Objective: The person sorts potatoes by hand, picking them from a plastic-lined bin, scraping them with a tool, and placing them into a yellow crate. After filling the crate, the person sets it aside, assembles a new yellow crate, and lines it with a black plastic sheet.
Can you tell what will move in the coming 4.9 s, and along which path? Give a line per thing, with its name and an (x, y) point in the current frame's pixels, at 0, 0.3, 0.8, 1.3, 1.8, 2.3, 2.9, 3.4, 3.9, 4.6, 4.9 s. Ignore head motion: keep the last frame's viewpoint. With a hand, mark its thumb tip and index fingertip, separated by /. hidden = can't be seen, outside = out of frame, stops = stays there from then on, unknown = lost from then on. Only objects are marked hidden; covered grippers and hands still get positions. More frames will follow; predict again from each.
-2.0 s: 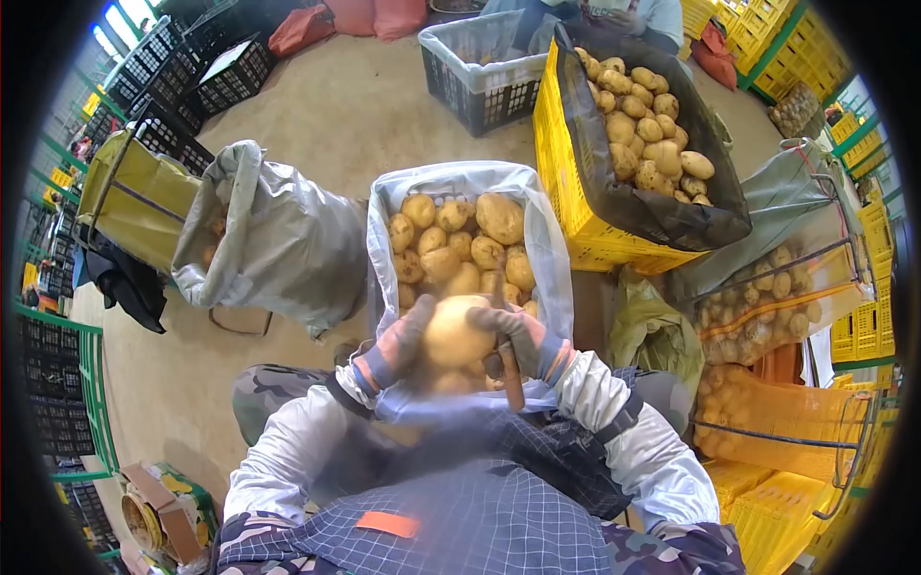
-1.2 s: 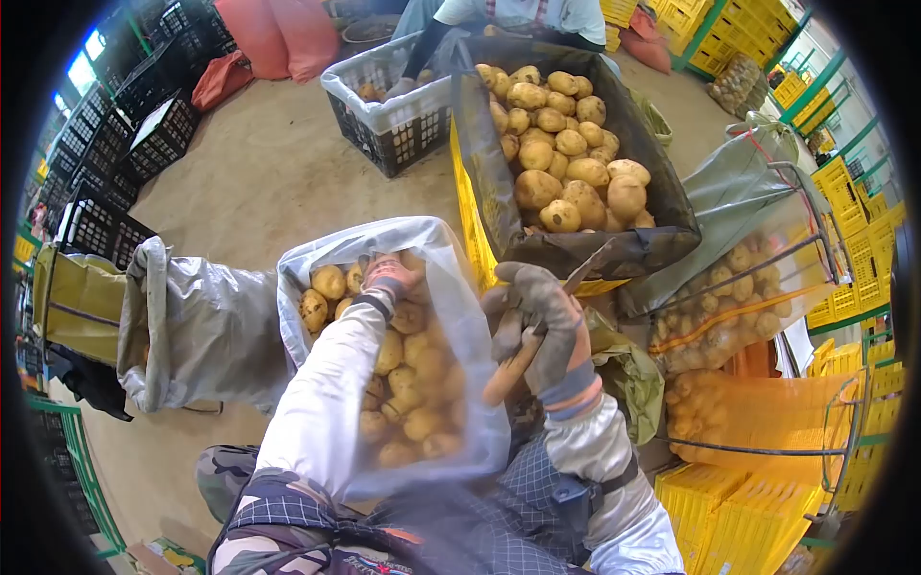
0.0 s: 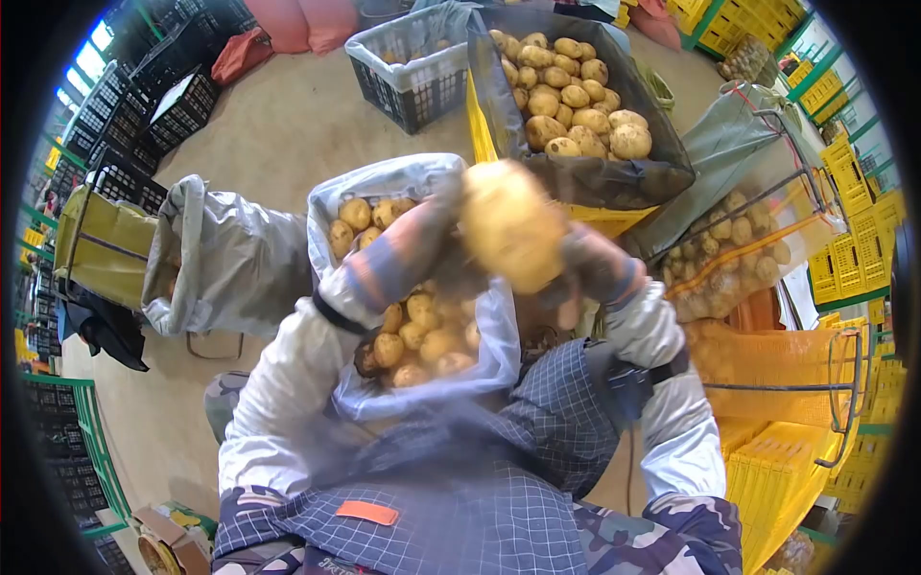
wooden-handled knife: (570, 305) (600, 334) (617, 351) (627, 321) (640, 276) (443, 276) (486, 201) (408, 229) (459, 251) (818, 303) (830, 385)
large oblong potato: (511, 223) (676, 282) (642, 293) stops
smooth yellow potato: hidden hidden hidden (413, 263) (406, 269) (449, 262) (569, 106) stops
round tan potato: hidden hidden hidden hidden hidden hidden hidden (370, 253) (448, 176) (871, 297) hidden
long yellow potato: hidden hidden hidden hidden hidden hidden hidden hidden hidden (398, 251) (385, 236)
left hand: (462, 174)/(501, 209) (489, 189)/(497, 186) (465, 265)/(457, 258) (406, 213)/(447, 234) (353, 219)/(414, 240) (340, 248)/(362, 247) (384, 269)/(391, 242) (348, 231)/(383, 238) (346, 221)/(336, 216) (381, 247)/(401, 241) (352, 235)/(390, 214)
right hand: (566, 241)/(513, 213) (699, 300)/(671, 285) (648, 310)/(636, 309) (600, 358)/(614, 349) (623, 289)/(636, 270) (406, 269)/(404, 230) (453, 169)/(450, 170) (388, 273)/(381, 205) (485, 161)/(444, 179) (883, 303)/(870, 273) (876, 348)/(866, 336)

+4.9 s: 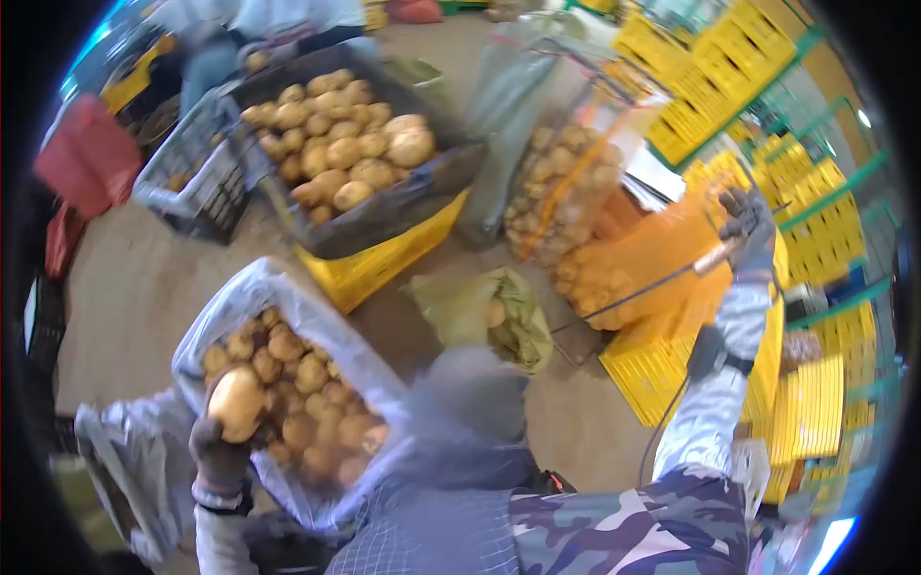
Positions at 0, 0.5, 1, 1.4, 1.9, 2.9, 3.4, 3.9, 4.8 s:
wooden-handled knife: (724, 250) (263, 385) (297, 375) (262, 391) (348, 239) (264, 384) (304, 388) (274, 404) (351, 259)
long yellow potato: (236, 404) (274, 406) (261, 398) (271, 410) (363, 148) (325, 128) stops
small oval yellow potato: hidden hidden hidden hidden hidden (216, 411) (220, 428) (228, 399) (333, 194)
left hand: (213, 422)/(231, 372) (181, 417)/(225, 401) (175, 415)/(223, 399) (197, 410)/(242, 396) (256, 386)/(240, 376) (237, 440)/(205, 382) (246, 444)/(196, 398) (243, 419)/(201, 369) (217, 346)/(251, 350)
right hand: (758, 192)/(739, 187) (251, 412)/(246, 386) (278, 406)/(260, 368) (241, 433)/(219, 379) (338, 165)/(322, 182) (236, 401)/(233, 388) (281, 423)/(262, 392) (230, 398)/(225, 382) (349, 182)/(337, 193)

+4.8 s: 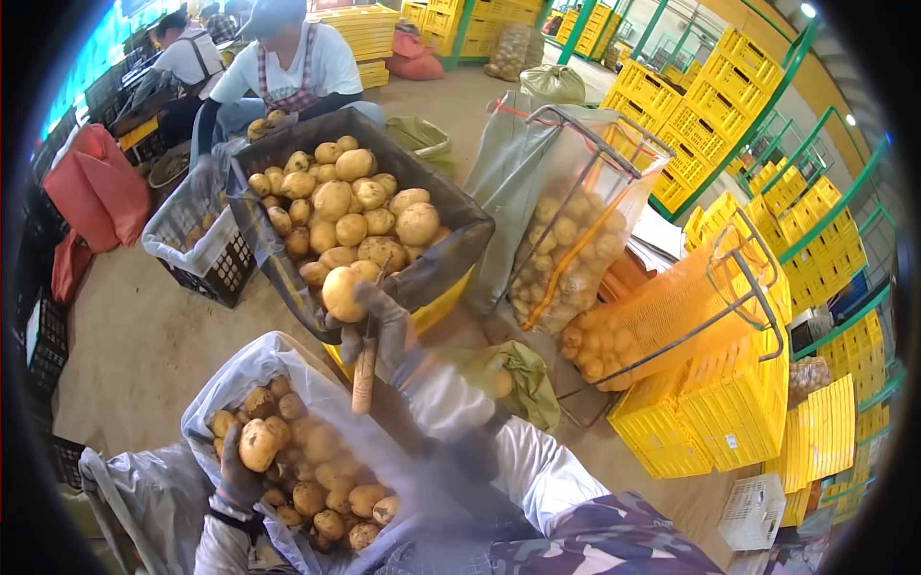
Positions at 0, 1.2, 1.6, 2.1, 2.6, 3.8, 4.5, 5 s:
wooden-handled knife: (366, 359) (317, 480) (220, 488) (132, 481) (281, 469) (307, 450) (313, 468) (292, 502)
small oval yellow potato: (345, 293) (260, 435) (136, 557) hidden hidden hidden hidden hidden
flat oval potato: (260, 444) (211, 541) (250, 555) (224, 570) (228, 524) (232, 516) (232, 510) (235, 517)
left hand: (231, 423)/(266, 429) (197, 505)/(208, 494) (249, 522)/(252, 499) (221, 540)/(226, 520) (204, 513)/(218, 493) (262, 521)/(218, 483) (263, 514)/(218, 476) (212, 505)/(248, 493)
right hand: (361, 283)/(349, 292) (276, 456)/(259, 419) (146, 570)/(124, 538) (151, 509)/(141, 488) (273, 484)/(264, 464) (290, 468)/(275, 444) (292, 485)/(273, 462) (252, 501)/(242, 477)

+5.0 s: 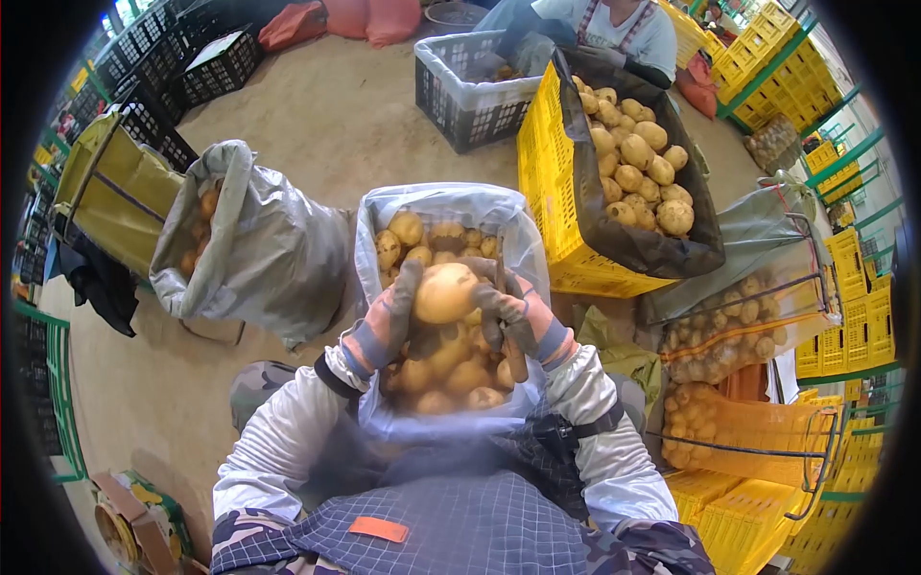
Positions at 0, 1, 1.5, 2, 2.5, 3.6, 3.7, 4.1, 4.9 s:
wooden-handled knife: (508, 323) (537, 298) (481, 302) (482, 319) (608, 258) (489, 328) (539, 323) (618, 271) (528, 263)
flat oval potato: (445, 293) (470, 291) (441, 278) (445, 277) (646, 200) (604, 158) stops
left hand: (417, 266)/(452, 286) (457, 298)/(477, 273) (423, 263)/(441, 251) (424, 262)/(443, 257) (251, 222)/(250, 207) (456, 233)/(464, 225) (498, 226)/(505, 228) (427, 342)/(410, 321) (472, 361)/(453, 320)
right hand: (475, 294)/(465, 269) (522, 265)/(509, 259) (476, 318)/(490, 292) (472, 329)/(473, 299) (646, 194)/(618, 195) (482, 250)/(466, 243) (562, 227)/(541, 234) (636, 212)/(624, 204) (511, 280)/(524, 252)

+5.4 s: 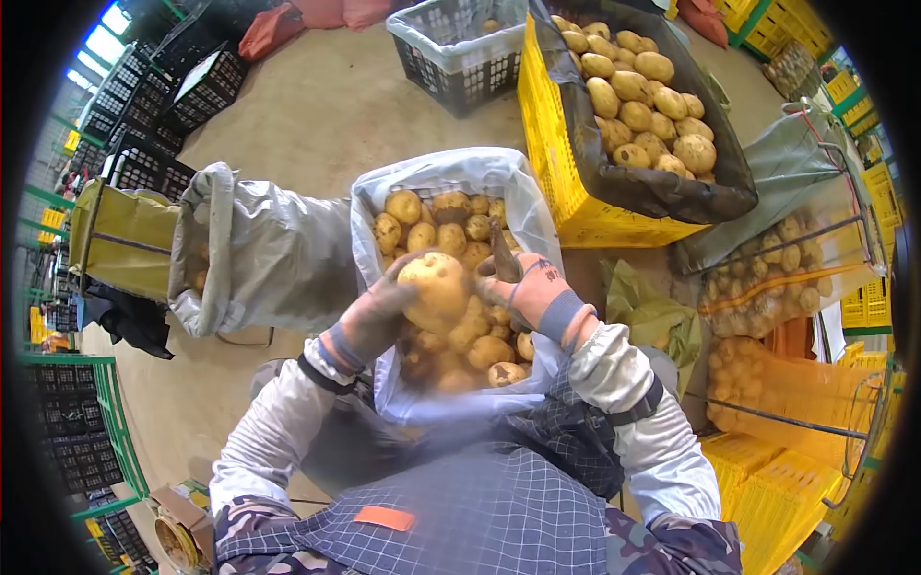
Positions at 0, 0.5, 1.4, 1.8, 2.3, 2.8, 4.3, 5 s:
wooden-handled knife: (502, 256) (519, 281) (547, 281) (487, 289) (468, 274) (496, 269) (574, 247) (598, 175)
large dirt-spotted potato: (435, 287) (414, 273) (413, 275) (433, 281) (415, 271) (418, 270) (593, 144) (669, 126)
left hand: (412, 284)/(437, 256) (387, 261)/(407, 238) (415, 283)/(403, 247) (425, 303)/(387, 217) (420, 310)/(377, 212) (425, 305)/(378, 218) (403, 246)/(383, 210) (502, 288)/(489, 256)
right hand: (480, 283)/(484, 269) (474, 285)/(469, 254) (492, 267)/(487, 251) (452, 285)/(439, 255) (467, 295)/(463, 253) (478, 285)/(482, 247) (601, 144)/(577, 146) (554, 168)/(550, 163)

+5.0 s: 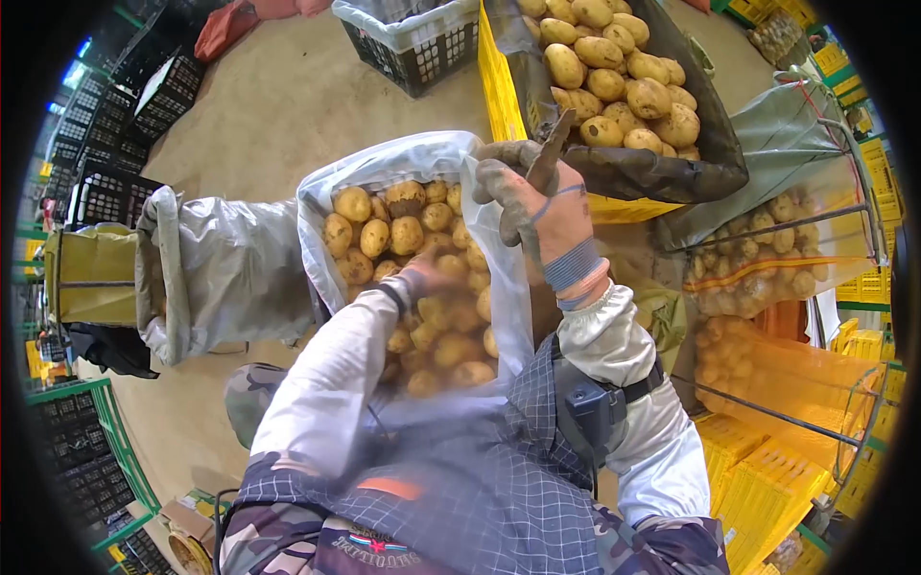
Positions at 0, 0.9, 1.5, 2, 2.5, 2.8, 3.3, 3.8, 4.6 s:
wooden-handled knife: (544, 170) (439, 320) (581, 204) (538, 199) (419, 248) (425, 266) (420, 317) (560, 217) (548, 194)
pale yellow potato: hidden (372, 286) (659, 120) (678, 140) stops
large oval blemished potato: (353, 204) (353, 204) hidden hidden (352, 270) (339, 279) (334, 279) (571, 100) (591, 81)
left hand: (460, 286)/(448, 249) (336, 308)/(351, 247) (370, 222)/(373, 198) (374, 206)/(367, 190) (293, 250)/(339, 230) (293, 302)/(319, 242) (336, 315)/(307, 238) (361, 280)/(357, 251) (407, 248)/(408, 231)
right hand: (485, 168)/(483, 159) (370, 302)/(378, 270) (644, 119)/(610, 107) (506, 148)/(500, 138) (376, 264)/(382, 249) (376, 284)/(377, 250) (363, 295)/(357, 242) (606, 117)/(588, 114) (510, 154)/(497, 144)

